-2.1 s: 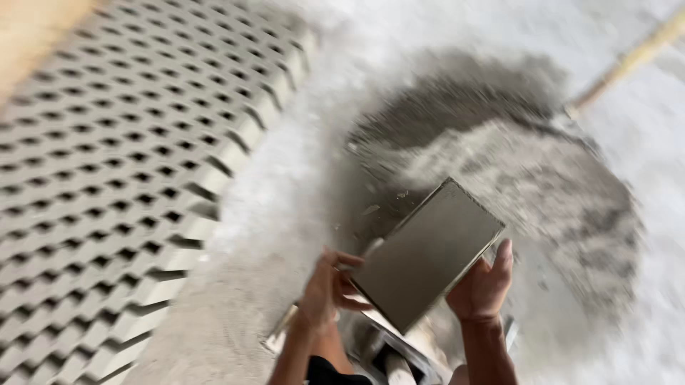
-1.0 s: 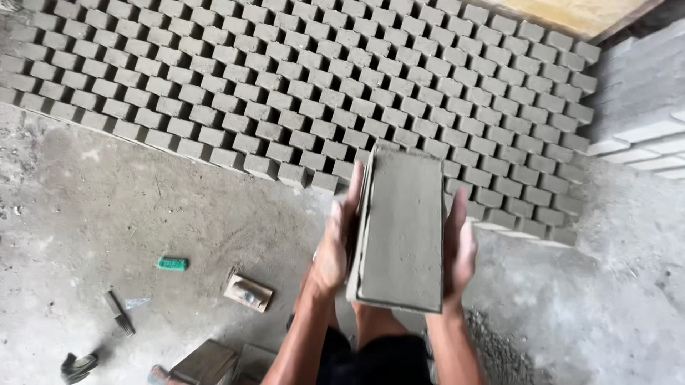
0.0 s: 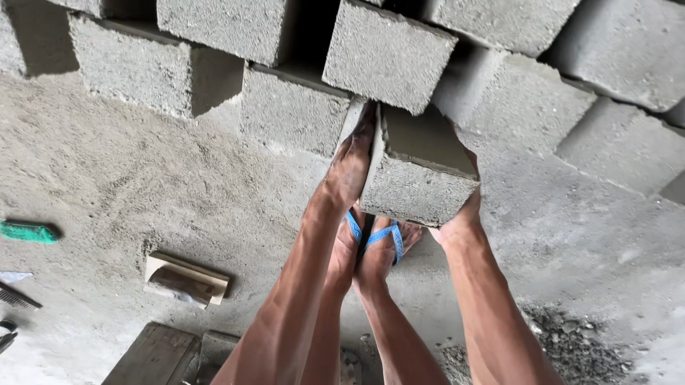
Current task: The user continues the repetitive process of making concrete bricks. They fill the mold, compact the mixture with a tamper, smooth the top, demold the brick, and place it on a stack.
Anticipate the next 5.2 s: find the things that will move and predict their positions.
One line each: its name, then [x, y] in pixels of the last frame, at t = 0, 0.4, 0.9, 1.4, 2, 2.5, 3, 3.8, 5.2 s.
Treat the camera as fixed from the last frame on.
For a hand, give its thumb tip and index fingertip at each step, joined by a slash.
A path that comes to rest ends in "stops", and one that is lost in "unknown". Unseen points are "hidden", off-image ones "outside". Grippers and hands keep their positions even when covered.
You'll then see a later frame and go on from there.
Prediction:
gray concrete brick: [420, 171] [419, 159] [427, 156] [292, 352] hidden hidden hidden hidden hidden
left hand: [366, 150]/[375, 129] [374, 119]/[387, 116] [379, 176]/[380, 156] outside unknown
right hand: [464, 160]/[439, 145] [468, 145]/[429, 140] [456, 137]/[420, 128] outside unknown

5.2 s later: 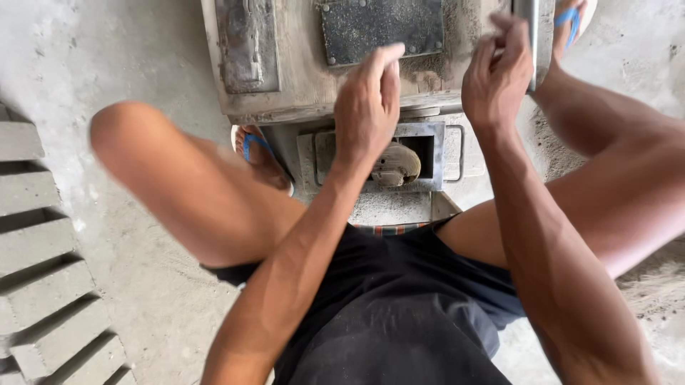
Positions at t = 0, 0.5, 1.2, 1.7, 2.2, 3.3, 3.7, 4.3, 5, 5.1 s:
steel brick mold with handles: [390, 156] [392, 155] [388, 170] [390, 50] [390, 13] [389, 35] stops
left hand: [391, 72]/[394, 58] [324, 139]/[322, 138] [315, 159]/[309, 160] [252, 2]/[270, 29] outside outside outside outside outside outside
right hand: [498, 38]/[495, 28] [452, 132]/[449, 134] [465, 117]/[457, 133] outside outside outside outside outside outside outside

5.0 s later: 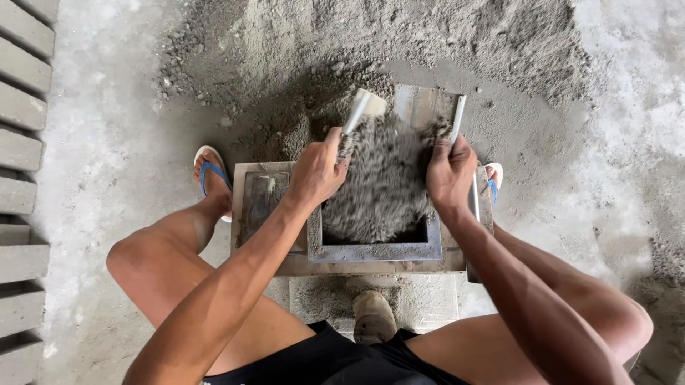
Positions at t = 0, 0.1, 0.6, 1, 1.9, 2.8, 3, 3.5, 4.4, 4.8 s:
metal hand scoop plate: [356, 126] [360, 128] [374, 192] [338, 162] [376, 203] [338, 124] stops
metal hand scoop plate: [430, 120] [441, 123] [402, 276] [404, 186] [376, 236] [382, 130] stops
wooden tamper block with handle: hidden hidden hidden hidden hidden hidden hidden [161, 382] [252, 215] [402, 207]
left hand: [339, 166]/[341, 141] [342, 162]/[345, 141] [351, 200]/[360, 196] [329, 202]/[325, 186] [356, 215]/[381, 205] [317, 114]/[305, 113] [227, 140]/[229, 147] [223, 345]/[202, 338] [304, 222]/[283, 195] [431, 240]/[414, 197]
right hand: [445, 140]/[437, 159] [460, 138]/[447, 157] [428, 255]/[424, 262] [437, 195]/[411, 191] [412, 233]/[407, 238] [431, 125]/[437, 122] [366, 130]/[369, 140] [148, 327]/[150, 322] [421, 180]/[421, 180] [459, 215]/[476, 213]

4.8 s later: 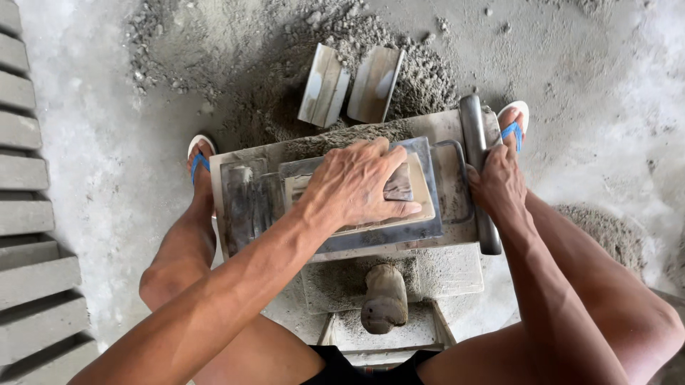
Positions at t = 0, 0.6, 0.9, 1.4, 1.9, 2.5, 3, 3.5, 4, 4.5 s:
wooden tamper block with handle: [364, 196] [364, 200] [342, 212] [343, 204] [339, 206] [341, 206] [349, 207] [352, 198] [118, 242] [200, 289]
steel pipe: [479, 174] [533, 159] [410, 244] [364, 274] [370, 280] [390, 243] [461, 251] [445, 189] stops
left hand: [422, 220]/[399, 168] [423, 220]/[396, 179] [351, 259]/[318, 174] [318, 255]/[306, 192] [321, 250]/[307, 190] [321, 254]/[307, 191] [376, 238]/[360, 192] [381, 217]/[364, 184] [158, 242]/[123, 218] [232, 287]/[208, 266]
right hand: [470, 174]/[490, 169] [529, 137]/[511, 156] [390, 255]/[418, 231] [359, 247]/[350, 270] [353, 240]/[353, 270] [383, 257]/[373, 244] [454, 221]/[446, 252] [458, 242]/[449, 222] [156, 239]/[118, 217] [198, 278]/[189, 264]

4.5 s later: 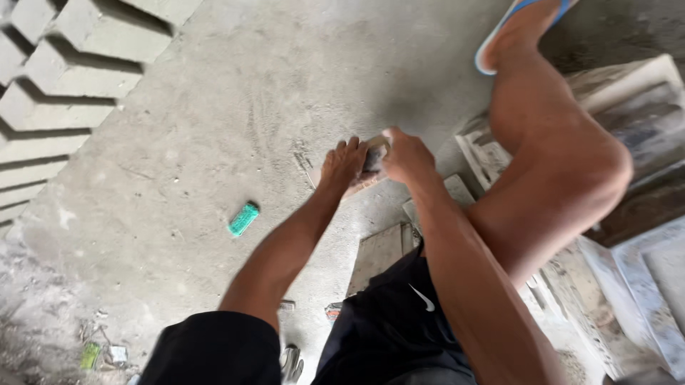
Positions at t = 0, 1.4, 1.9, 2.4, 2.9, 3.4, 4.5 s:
flat rectangular metal trowel: outside outside outside outside outside outside [591, 189]
left hand: [369, 185]/[365, 153] [675, 262]/outside outside outside outside outside [564, 135]/[572, 114]
right hand: [390, 158]/[385, 140] outside outside outside outside outside [563, 204]/[612, 197]

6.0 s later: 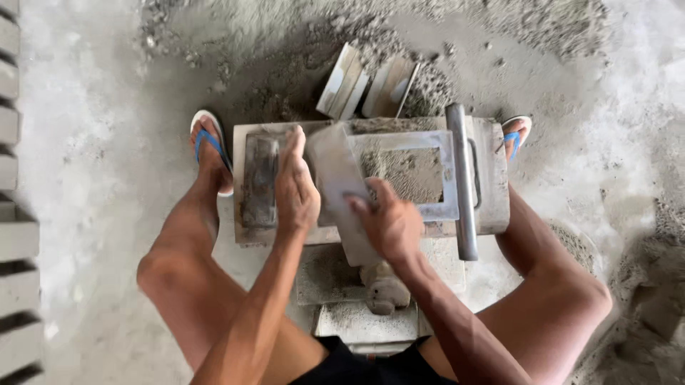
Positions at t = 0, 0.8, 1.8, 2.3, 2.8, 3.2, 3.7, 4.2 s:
flat rectangular metal trowel: [345, 194] [470, 141] [338, 192] [577, 179] [638, 308] [611, 304] hidden hidden
left hand: [299, 167]/[303, 136] [348, 170]/[350, 142] [330, 175]/[329, 146] [522, 126]/[538, 111] outside/[684, 292] [672, 264]/[658, 251] [405, 171]/[413, 161] [286, 172]/[260, 184]
right hand: [346, 210]/[362, 192] [478, 154]/[492, 145] [344, 214]/[347, 208] [597, 213]/[596, 206] [614, 333]/[641, 321] [617, 306]/[621, 298] [436, 193]/[430, 164] [377, 196]/[376, 174]

